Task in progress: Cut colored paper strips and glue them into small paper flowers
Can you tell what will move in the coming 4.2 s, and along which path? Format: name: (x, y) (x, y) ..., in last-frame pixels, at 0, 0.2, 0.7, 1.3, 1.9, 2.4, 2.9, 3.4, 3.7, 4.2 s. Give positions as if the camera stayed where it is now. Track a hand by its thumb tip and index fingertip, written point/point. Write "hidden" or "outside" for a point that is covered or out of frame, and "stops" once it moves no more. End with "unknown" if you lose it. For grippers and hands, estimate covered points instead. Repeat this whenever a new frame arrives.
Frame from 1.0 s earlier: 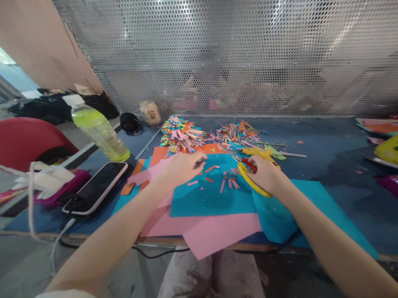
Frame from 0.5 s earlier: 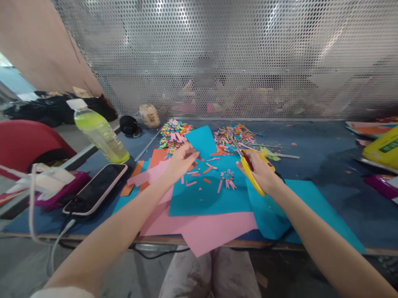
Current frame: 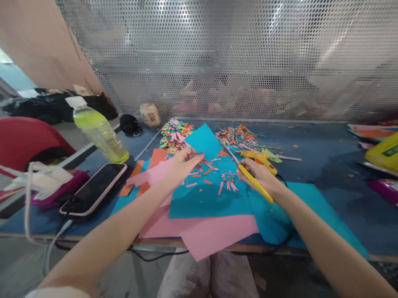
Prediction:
yellow-handled scissors: (245, 171) (245, 172) (245, 173) (245, 173) (245, 173) (245, 173) (244, 173) (243, 173) (243, 170) (250, 164)
small blue paper piece: (204, 142) (205, 142) (206, 144) (208, 147) (211, 149) (213, 152) (213, 153) (216, 156) (219, 160) (198, 149)
left hand: (205, 154)/(199, 158) (206, 155)/(200, 158) (207, 157)/(200, 159) (208, 159)/(202, 160) (211, 161)/(203, 164) (213, 164)/(205, 166) (215, 165)/(205, 167) (218, 168)/(206, 170) (219, 171)/(208, 172) (196, 154)/(192, 158)
right hand: (234, 172)/(239, 172) (234, 174)/(239, 173) (234, 174)/(241, 174) (235, 174)/(242, 174) (235, 175)/(244, 174) (234, 175)/(243, 174) (233, 174)/(244, 174) (233, 173)/(243, 174) (234, 169)/(243, 172) (242, 161)/(252, 166)

